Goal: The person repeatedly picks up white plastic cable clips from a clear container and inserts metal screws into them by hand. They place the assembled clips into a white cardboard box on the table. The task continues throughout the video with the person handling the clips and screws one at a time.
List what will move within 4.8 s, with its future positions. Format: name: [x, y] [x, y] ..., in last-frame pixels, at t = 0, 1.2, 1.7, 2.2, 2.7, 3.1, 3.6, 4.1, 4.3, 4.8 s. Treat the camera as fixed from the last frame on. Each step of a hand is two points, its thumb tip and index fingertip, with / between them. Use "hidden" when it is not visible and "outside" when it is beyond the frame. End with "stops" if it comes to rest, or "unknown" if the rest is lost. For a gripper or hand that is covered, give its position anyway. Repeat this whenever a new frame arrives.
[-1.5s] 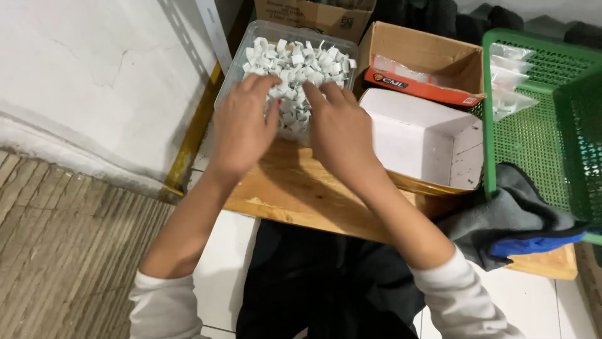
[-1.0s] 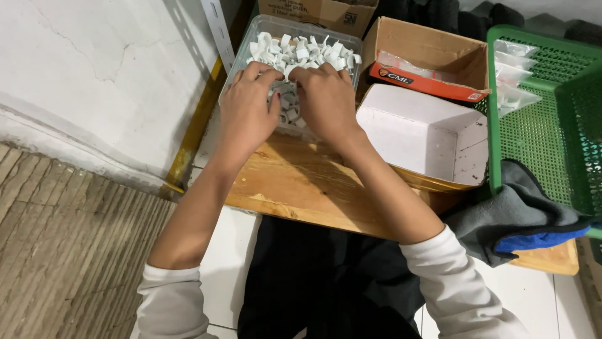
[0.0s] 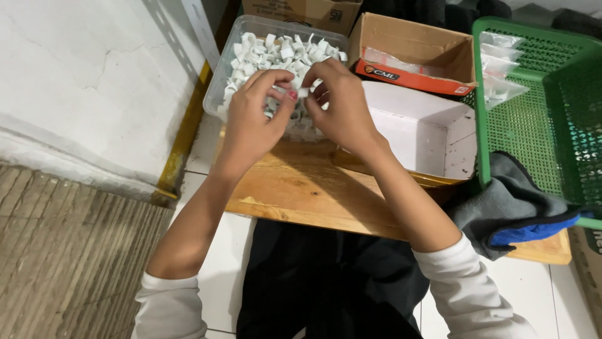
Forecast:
white plastic cable clip: [302, 93] [413, 152] [399, 152] [398, 152] [400, 152] [399, 148] [386, 140] [402, 142] [400, 150] hidden
thin metal screw: hidden [427, 151] [417, 149] [419, 148] [418, 151] [417, 145] [406, 146] hidden hidden hidden
left hand: [291, 93]/[295, 81] [431, 143]/[448, 125] [409, 146]/[426, 126] [404, 147]/[422, 125] [409, 151]/[418, 132] [409, 142]/[413, 126] [395, 137]/[400, 120] [404, 148]/[424, 109] [398, 149]/[426, 116] [396, 133]/[407, 121]
right hand: [308, 98]/[305, 91] [442, 149]/[437, 155] [423, 147]/[420, 152] [422, 153]/[423, 143] [431, 147]/[427, 153] [429, 142]/[426, 142] [421, 145]/[423, 146] [409, 135]/[423, 143] [418, 136]/[415, 130] [402, 152]/[416, 152]

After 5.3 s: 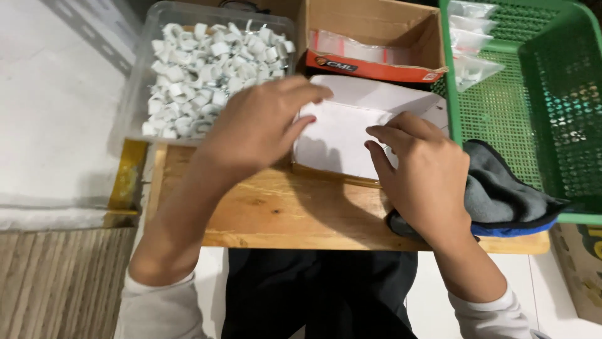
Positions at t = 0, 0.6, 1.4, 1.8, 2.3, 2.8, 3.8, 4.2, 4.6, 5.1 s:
white plastic cable clip: hidden hidden hidden [286, 68] [375, 136] [390, 164] [365, 150] stops
left hand: [307, 121]/[330, 96] [180, 81]/[208, 60] [184, 67]/[208, 47] [250, 46]/[272, 37] [376, 139]/[377, 129] [381, 157]/[398, 158] [365, 152]/[372, 146] [366, 153]/[370, 145] stops
right hand: [374, 141]/[372, 131] [248, 107]/[206, 78] [243, 89]/[220, 80] [291, 82]/[272, 45] [381, 167]/[384, 115] [422, 169]/[417, 193] [389, 146]/[380, 160] [385, 147]/[380, 159] [385, 151]/[381, 162] [383, 155]/[381, 160]

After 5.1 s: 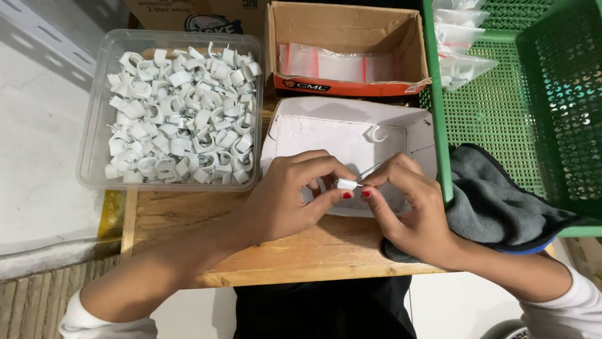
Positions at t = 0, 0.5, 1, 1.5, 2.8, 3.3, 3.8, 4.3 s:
white plastic cable clip: [346, 185] [342, 199] [349, 192] [350, 202] [351, 209] [356, 203] [361, 196] [371, 205]
thin metal screw: [360, 186] [355, 192] hidden hidden [360, 197] [360, 200] [360, 203] [360, 206]
left hand: [346, 192]/[353, 182] [345, 193]/[345, 197] [351, 199]/[359, 186] [350, 197]/[361, 192] [344, 197]/[340, 211] [352, 189]/[372, 182] [356, 207]/[362, 191] [324, 210]/[316, 196]
right hand: [365, 185]/[364, 191] [363, 194]/[360, 195] [365, 187]/[362, 204] [364, 196]/[370, 212] [361, 209]/[372, 224] [375, 191]/[367, 214] [372, 193]/[386, 227] [389, 209]/[396, 222]

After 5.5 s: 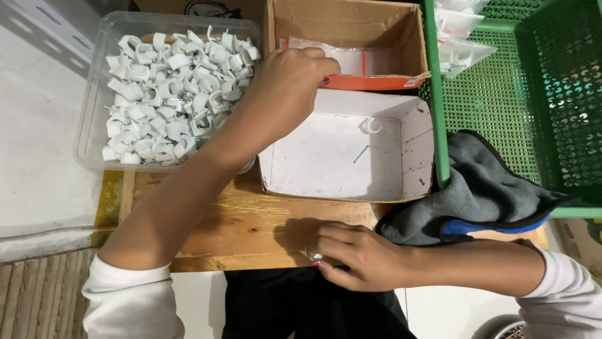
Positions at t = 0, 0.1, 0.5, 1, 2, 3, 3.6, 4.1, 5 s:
white plastic cable clip: [316, 256] [315, 248] [323, 231] hidden hidden [360, 233] [365, 204] [364, 210] [351, 218]
left hand: [288, 85]/[315, 89] [289, 85]/[315, 93] [347, 140]/[362, 129] [312, 237]/[311, 225] [325, 230]/[317, 230] [353, 256]/[357, 231] [378, 224]/[365, 187] [368, 228]/[365, 191] [360, 218]/[349, 196]
right hand: [318, 262]/[319, 258] [317, 254]/[315, 248] [326, 234]/[323, 235] [328, 236]/[327, 228] [334, 230]/[339, 231] [373, 246]/[376, 234] [382, 202]/[384, 205] [380, 209]/[394, 217] [370, 218]/[379, 225]

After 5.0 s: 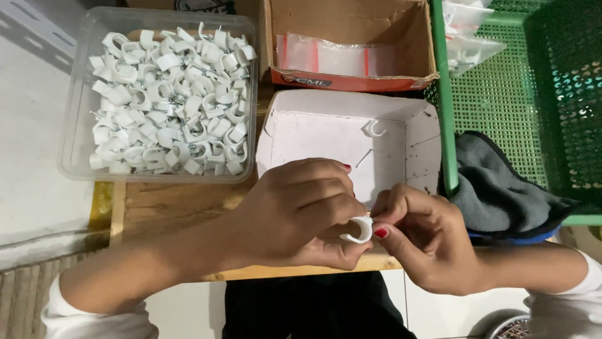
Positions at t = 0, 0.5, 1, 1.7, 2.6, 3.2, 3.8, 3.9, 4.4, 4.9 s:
white plastic cable clip: [358, 230] [381, 219] [371, 217] [339, 215] [349, 193] [340, 180] [342, 153] hidden hidden hidden
thin metal screw: hidden hidden [389, 217] [443, 256] [364, 179] [387, 146] [359, 165] [360, 164] [352, 154] [352, 154]
left hand: [368, 232]/[357, 210] [368, 212]/[381, 209] [375, 237]/[379, 207] [350, 228]/[336, 211] [349, 197]/[351, 191] [340, 189]/[348, 180] [321, 165]/[340, 152] [325, 174]/[345, 151] [334, 173]/[330, 167] [337, 178]/[347, 165]
right hand: [378, 229]/[387, 236] [387, 221]/[390, 230] [384, 219]/[391, 248] [462, 273]/[443, 280] [378, 186]/[381, 187] [414, 155]/[407, 155] [388, 165]/[387, 179] [388, 163]/[385, 176] [367, 163]/[369, 144] [369, 158]/[370, 145]

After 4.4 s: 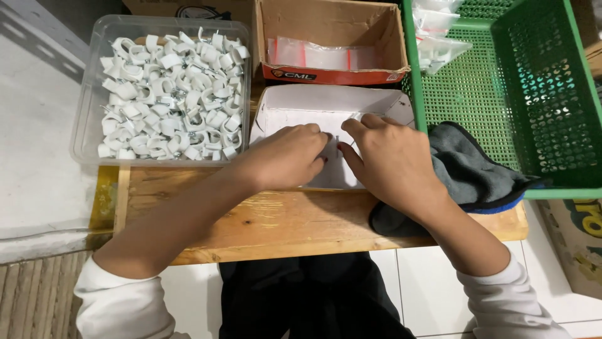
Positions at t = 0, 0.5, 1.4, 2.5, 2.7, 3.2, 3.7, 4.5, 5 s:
white plastic cable clip: hidden hidden hidden [200, 117] [254, 114] [330, 147] [330, 154] [327, 165] [332, 184]
left hand: [318, 156]/[316, 153] [320, 159]/[330, 150] [165, 113]/[195, 87] [143, 51]/[159, 37] [243, 105]/[222, 71] [330, 155]/[336, 139] [328, 159]/[336, 146] [320, 170]/[325, 160] [327, 187]/[325, 180]
right hand: [348, 148]/[350, 131] [349, 142]/[350, 131] [259, 149]/[212, 113] [200, 114]/[196, 108] [250, 106]/[246, 109] [348, 144]/[342, 144] [346, 145]/[342, 161] [348, 159]/[344, 164] [344, 175]/[354, 192]

